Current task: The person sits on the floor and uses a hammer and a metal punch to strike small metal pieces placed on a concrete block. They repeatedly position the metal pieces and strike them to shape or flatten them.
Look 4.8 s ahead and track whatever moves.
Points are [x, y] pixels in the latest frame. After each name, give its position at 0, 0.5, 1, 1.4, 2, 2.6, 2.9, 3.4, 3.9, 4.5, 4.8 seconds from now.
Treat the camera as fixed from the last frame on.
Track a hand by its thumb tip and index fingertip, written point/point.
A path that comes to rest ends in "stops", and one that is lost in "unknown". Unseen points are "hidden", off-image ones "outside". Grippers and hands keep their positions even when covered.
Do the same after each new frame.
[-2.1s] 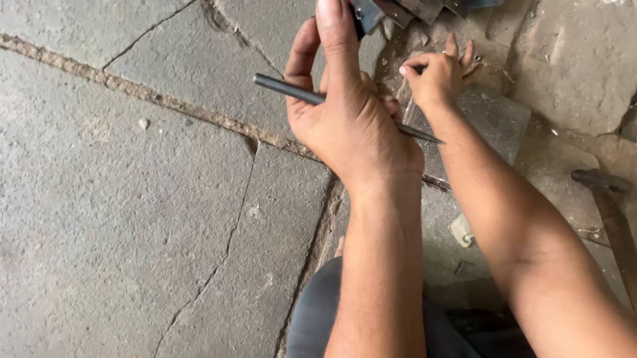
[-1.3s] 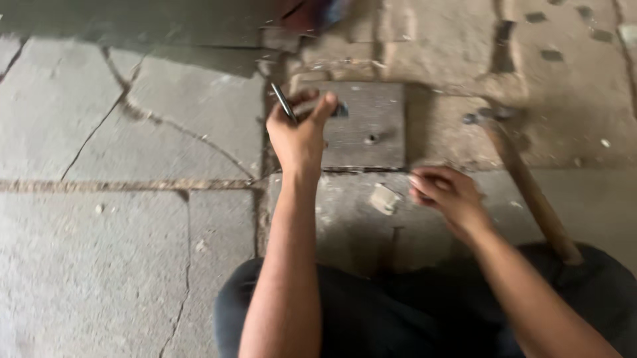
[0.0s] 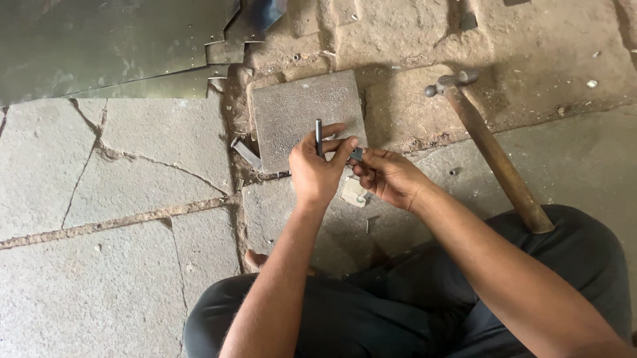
slim steel punch: [318, 144] [320, 147] [314, 147] [285, 160] [288, 160] [287, 160] [278, 158] [278, 154] [242, 144] [173, 236] [164, 196]
small bluish sheet-metal piece: [355, 154] [355, 154] [346, 155] [310, 158] hidden hidden hidden [301, 155] stops
left hand: [355, 141]/[341, 129] [354, 141]/[341, 130] [340, 140]/[327, 147] [306, 156]/[299, 160] [298, 156]/[289, 162] [296, 155]/[281, 156] [295, 156]/[282, 157] [294, 151]/[283, 152] [261, 127]/[248, 130] [161, 181]/[156, 176] [177, 167]/[173, 162]
right hand: [364, 152]/[356, 156] [363, 152]/[356, 157] [354, 152]/[351, 156] [315, 155]/[312, 161] [309, 164]/[311, 154] [306, 164]/[308, 160] [306, 164]/[308, 160] [305, 159]/[310, 153] [349, 285]/[339, 287] [376, 182]/[382, 173] [378, 161]/[394, 158]

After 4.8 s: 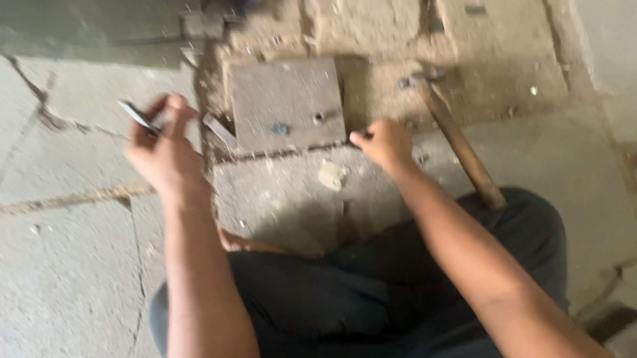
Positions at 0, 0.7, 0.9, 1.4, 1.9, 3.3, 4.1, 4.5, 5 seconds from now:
ball-peen hammer with wooden handle: [454, 136] [454, 136] [454, 136] [454, 136] [454, 136] [289, 123] [277, 118] [272, 113] [272, 123]
slim steel punch: [154, 129] [192, 113] [190, 110] [138, 106] [128, 100] [256, 135] [257, 134] [252, 128] [259, 146]
small dark grey sheet-metal piece: [362, 136] [358, 134] [361, 119] [297, 123] [215, 112] [241, 108] [236, 107] [228, 96] [232, 98]
left hand: [178, 98]/[168, 94] [221, 93]/[208, 90] [222, 91]/[207, 89] [150, 69]/[151, 72] [122, 61]/[138, 66] [257, 136]/[253, 145] [250, 137]/[235, 106] [250, 132]/[229, 102] [255, 126]/[236, 101]
right hand: [353, 138]/[367, 138] [349, 140]/[361, 138] [361, 129]/[370, 127] [318, 124]/[319, 120] [315, 95]/[325, 73] [292, 131]/[298, 114] [283, 126]/[286, 109] [280, 124]/[281, 107] [277, 126]/[277, 109]

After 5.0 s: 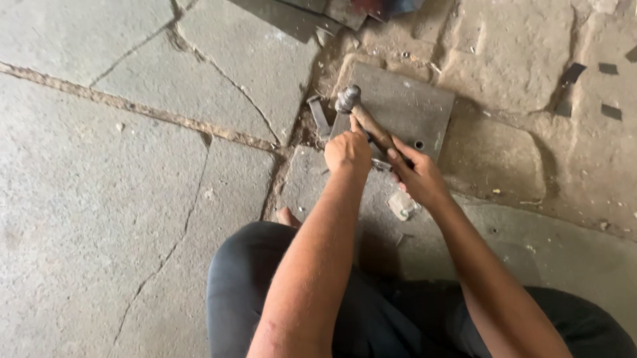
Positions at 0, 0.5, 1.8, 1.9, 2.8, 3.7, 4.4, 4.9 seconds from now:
ball-peen hammer with wooden handle: [386, 145] [395, 137] [556, 263] [565, 265] [544, 242] [393, 149] [434, 149] [532, 244]
slim steel punch: [348, 156] [350, 154] [353, 110] [354, 111] [318, 93] [313, 93] [308, 100] [334, 99]
small dark grey sheet-metal piece: [352, 105] [354, 108] [361, 123] [360, 125] [361, 103] [346, 98] [337, 95] [363, 104]
left hand: [355, 138]/[348, 108] [355, 144]/[347, 111] [362, 122]/[351, 105] [362, 122]/[349, 109] [342, 97]/[326, 106] [341, 96]/[319, 94] [341, 96]/[321, 101] [366, 109]/[350, 109]
right hand: [387, 150]/[389, 133] [398, 150]/[398, 133] [523, 251]/[555, 215] [478, 287]/[492, 234] [527, 247]/[543, 234] [396, 152]/[393, 173] [435, 150]/[428, 171] [518, 216]/[529, 199]

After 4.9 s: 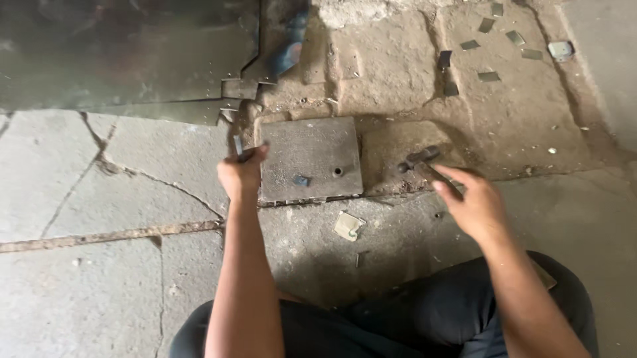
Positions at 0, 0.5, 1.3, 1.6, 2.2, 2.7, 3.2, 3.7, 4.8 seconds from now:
ball-peen hammer with wooden handle: [466, 204] [461, 212] [461, 212] [461, 212] [461, 212] [461, 212] [464, 200] [458, 183] [399, 188]
slim steel punch: [240, 152] [315, 190] [336, 148] [337, 153] [336, 155] [334, 156] [327, 150] [341, 151] [334, 151]
small dark grey sheet-metal piece: [265, 147] [335, 200] hidden hidden hidden hidden [334, 166] hidden hidden
left hand: [271, 150]/[260, 154] [331, 200]/[322, 207] [348, 148]/[345, 142] [348, 154]/[342, 150] [347, 157]/[340, 154] [346, 157]/[339, 154] [340, 151]/[335, 149] [352, 155]/[342, 141] [345, 153]/[339, 151]
right hand: [435, 186]/[440, 167] [343, 195]/[340, 194] [340, 170]/[341, 167] [341, 172]/[340, 168] [340, 169]/[338, 164] [339, 169]/[338, 165] [418, 196]/[449, 154] [470, 214]/[444, 225] [403, 193]/[404, 221]

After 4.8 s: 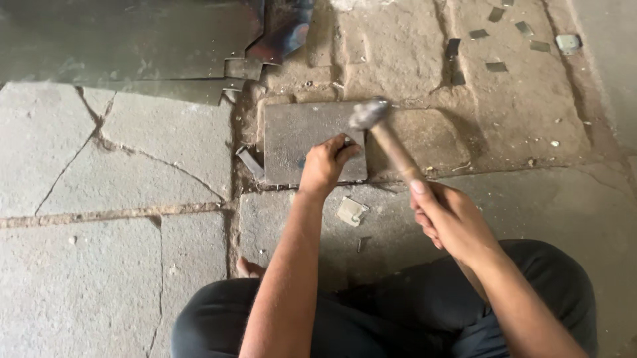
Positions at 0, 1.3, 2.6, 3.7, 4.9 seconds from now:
ball-peen hammer with wooden handle: [415, 181] [334, 176] [423, 188] [354, 197] [334, 204]
slim steel punch: [346, 142] [265, 136] [272, 149] [228, 167] hidden
left hand: [358, 145]/[351, 142] [270, 127]/[264, 130] [284, 146]/[274, 145] [242, 148]/[239, 168] [242, 120]/[235, 134]
right hand: [419, 186]/[418, 214] [333, 178]/[338, 199] [415, 183]/[408, 201] [420, 175]/[421, 185] [389, 177]/[391, 190]

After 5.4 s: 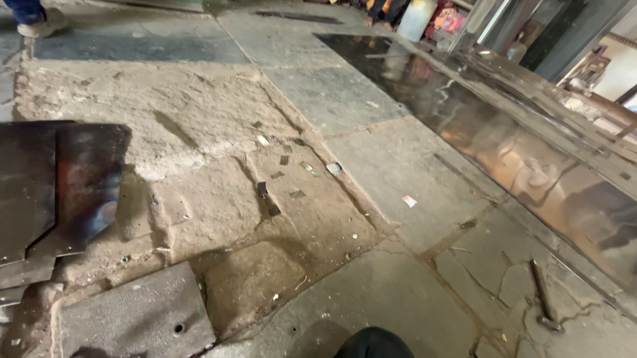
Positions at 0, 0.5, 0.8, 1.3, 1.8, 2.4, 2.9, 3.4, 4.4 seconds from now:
ball-peen hammer with wooden handle: outside outside [281, 341] outside outside stops

